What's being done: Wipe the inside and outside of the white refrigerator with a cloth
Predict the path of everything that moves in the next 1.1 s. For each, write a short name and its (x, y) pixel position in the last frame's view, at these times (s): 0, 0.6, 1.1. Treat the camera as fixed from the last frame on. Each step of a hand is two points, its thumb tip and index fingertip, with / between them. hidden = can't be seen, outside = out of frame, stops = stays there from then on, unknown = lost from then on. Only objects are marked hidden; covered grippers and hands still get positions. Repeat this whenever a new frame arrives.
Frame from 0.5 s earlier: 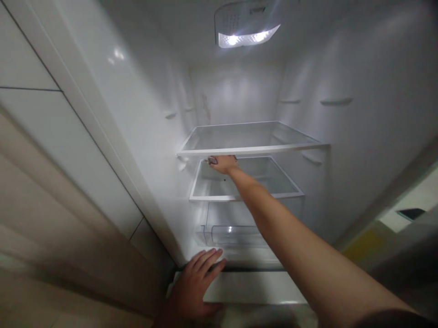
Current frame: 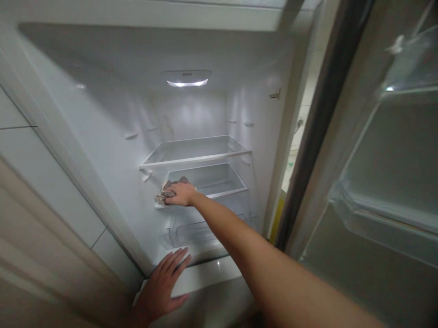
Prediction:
gray-brown patterned cloth: (172, 190) (218, 172) hidden
right hand: (162, 202)/(165, 197) (208, 178)/(210, 169) unknown

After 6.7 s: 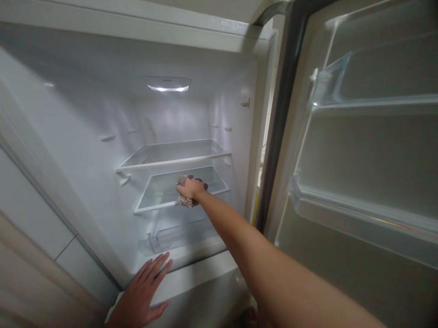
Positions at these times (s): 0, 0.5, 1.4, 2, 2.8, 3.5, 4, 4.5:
gray-brown patterned cloth: hidden hidden (169, 171) (166, 192) (211, 176) (188, 164) (160, 172) (149, 190)
left hand: (166, 292)/(173, 263) (167, 298)/(172, 263) (168, 291)/(173, 263) (169, 299)/(173, 263) (168, 297)/(173, 261) (162, 276)/(174, 264) (162, 279)/(174, 263) (168, 306)/(173, 261)

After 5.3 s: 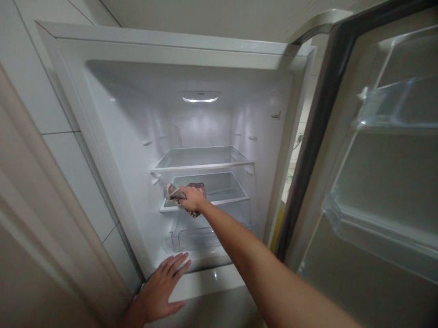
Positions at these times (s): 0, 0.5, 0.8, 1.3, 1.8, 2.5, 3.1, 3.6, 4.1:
gray-brown patterned cloth: (186, 197) (231, 185) (228, 182) (208, 176) (184, 180) (207, 195) (229, 178) (203, 167) (184, 181)
left hand: (185, 300)/(191, 264) (185, 295)/(195, 271) (185, 295)/(195, 271) (184, 292)/(195, 273) (184, 313)/(194, 271) (185, 294)/(195, 271) (186, 298)/(193, 268) (186, 277)/(190, 267) (185, 310)/(189, 272)
right hand: (179, 201)/(178, 194) (220, 187)/(224, 181) (216, 183)/(222, 177) (198, 175)/(199, 172) (175, 182)/(175, 178) (195, 196)/(198, 191) (222, 174)/(224, 171) (196, 165)/(198, 159) (176, 182)/(176, 178)

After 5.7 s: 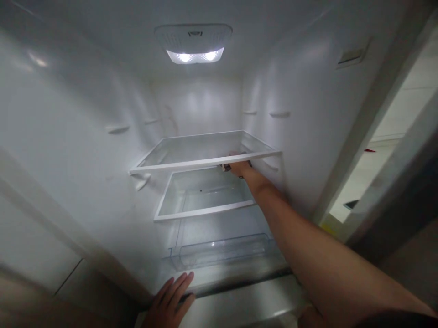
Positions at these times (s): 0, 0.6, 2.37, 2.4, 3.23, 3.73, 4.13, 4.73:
gray-brown patterned cloth: (235, 164) (233, 162) outside outside hidden hidden hidden hidden
left hand: (182, 306)/(192, 296) outside/(194, 297) outside outside unknown
right hand: (230, 164)/(226, 161) (225, 162)/(225, 158) outside outside (274, 313)/(253, 325) unknown

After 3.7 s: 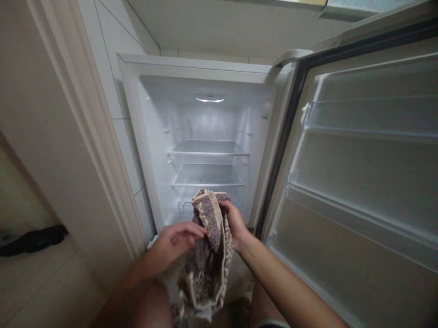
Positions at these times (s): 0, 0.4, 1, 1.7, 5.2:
gray-brown patterned cloth: (210, 240) (207, 236) (204, 246) (196, 251) hidden
left hand: (198, 239)/(203, 239) (189, 216)/(197, 209) (201, 224)/(207, 225) (201, 215)/(201, 220) unknown

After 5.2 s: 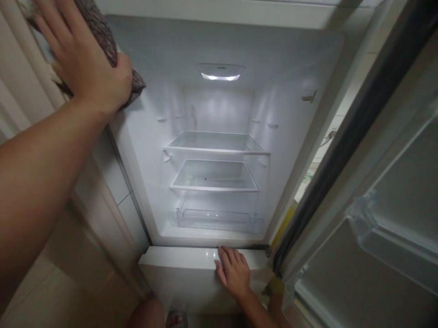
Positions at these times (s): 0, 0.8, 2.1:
gray-brown patterned cloth: hidden (128, 167) (178, 254)
right hand: (220, 260)/(217, 249) (220, 258)/(218, 249) (225, 282)/(220, 269)

